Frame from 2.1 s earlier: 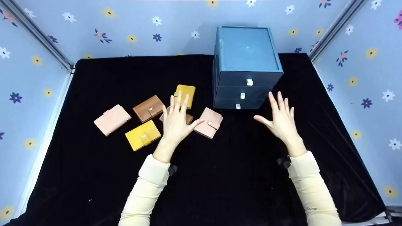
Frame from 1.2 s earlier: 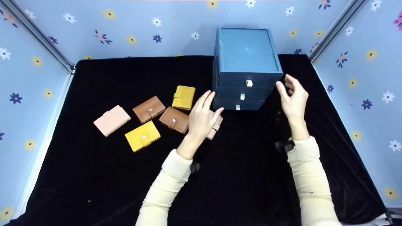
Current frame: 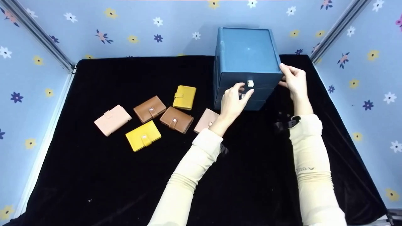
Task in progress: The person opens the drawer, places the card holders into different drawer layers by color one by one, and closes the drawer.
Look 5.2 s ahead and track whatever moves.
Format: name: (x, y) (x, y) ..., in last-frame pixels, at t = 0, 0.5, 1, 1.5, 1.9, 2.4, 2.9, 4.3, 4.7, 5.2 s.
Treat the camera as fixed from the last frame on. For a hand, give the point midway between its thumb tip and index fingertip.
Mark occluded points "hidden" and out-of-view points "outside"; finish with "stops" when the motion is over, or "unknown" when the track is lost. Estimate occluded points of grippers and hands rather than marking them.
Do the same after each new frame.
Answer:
blue plastic drawer with white handle: (250, 80) (250, 79) (251, 78) (252, 85) (253, 94) (254, 107) (254, 111) stops
left hand: (245, 85) (248, 83) (248, 82) (249, 89) (250, 100) (253, 113) (250, 119) (207, 123) stops

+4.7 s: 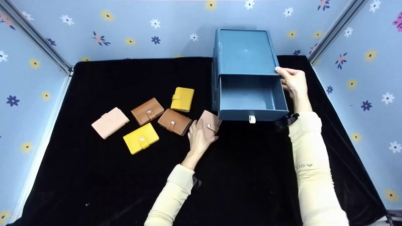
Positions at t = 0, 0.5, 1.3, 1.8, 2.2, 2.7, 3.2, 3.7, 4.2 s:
pink card holder with snap strap: (209, 124) (208, 125) (207, 125) (202, 123) (198, 119) (203, 105) (226, 90) (245, 79) (255, 84)
left hand: (205, 125) (204, 126) (202, 127) (196, 124) (191, 121) (195, 108) (217, 94) (235, 83) (244, 84)

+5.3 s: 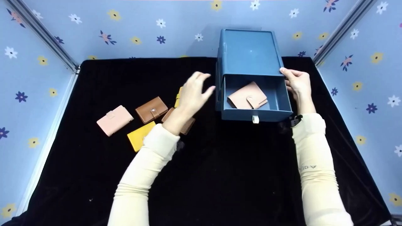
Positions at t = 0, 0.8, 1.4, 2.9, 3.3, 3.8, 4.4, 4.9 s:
pink card holder with snap strap: (115, 121) (115, 121) (115, 121) (119, 117) (119, 116) (119, 111) (130, 106) (148, 104)
left hand: (208, 78) (155, 85) (123, 96) (118, 114) (118, 114) (116, 109) (127, 104) (146, 102)

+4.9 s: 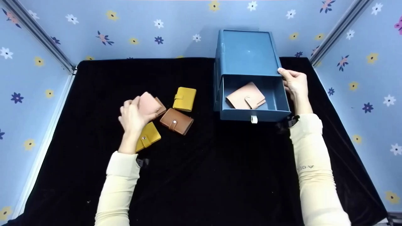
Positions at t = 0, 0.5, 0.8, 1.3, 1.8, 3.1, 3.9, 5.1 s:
pink card holder with snap strap: (146, 105) (166, 102) (178, 100) (199, 93) (226, 86) (255, 94) (245, 91) (245, 91)
left hand: (144, 102) (163, 99) (176, 97) (198, 90) (224, 84) (255, 83) (260, 92) (250, 121)

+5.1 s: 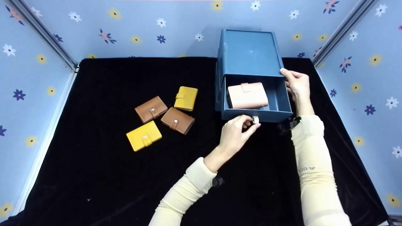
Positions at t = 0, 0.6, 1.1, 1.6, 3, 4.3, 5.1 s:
blue plastic drawer with white handle: (256, 113) (256, 113) (256, 108) (255, 96) (252, 81) stops
blue plastic drawer with white handle: hidden hidden hidden hidden (254, 97) (248, 96) (247, 104)
left hand: (252, 121) (252, 120) (251, 114) (250, 103) (248, 86) (242, 97) (242, 106)

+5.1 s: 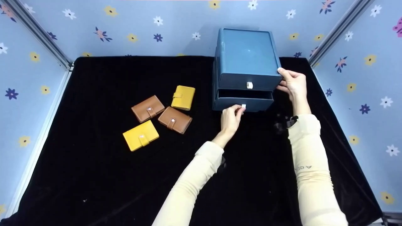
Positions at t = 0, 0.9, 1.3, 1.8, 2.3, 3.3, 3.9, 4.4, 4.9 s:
blue plastic drawer with white handle: (244, 103) (245, 117) (245, 123) (245, 126) stops
left hand: (240, 105) (241, 120) (241, 127) (242, 131) (232, 134) (197, 128) (184, 122) (180, 121) (178, 121)

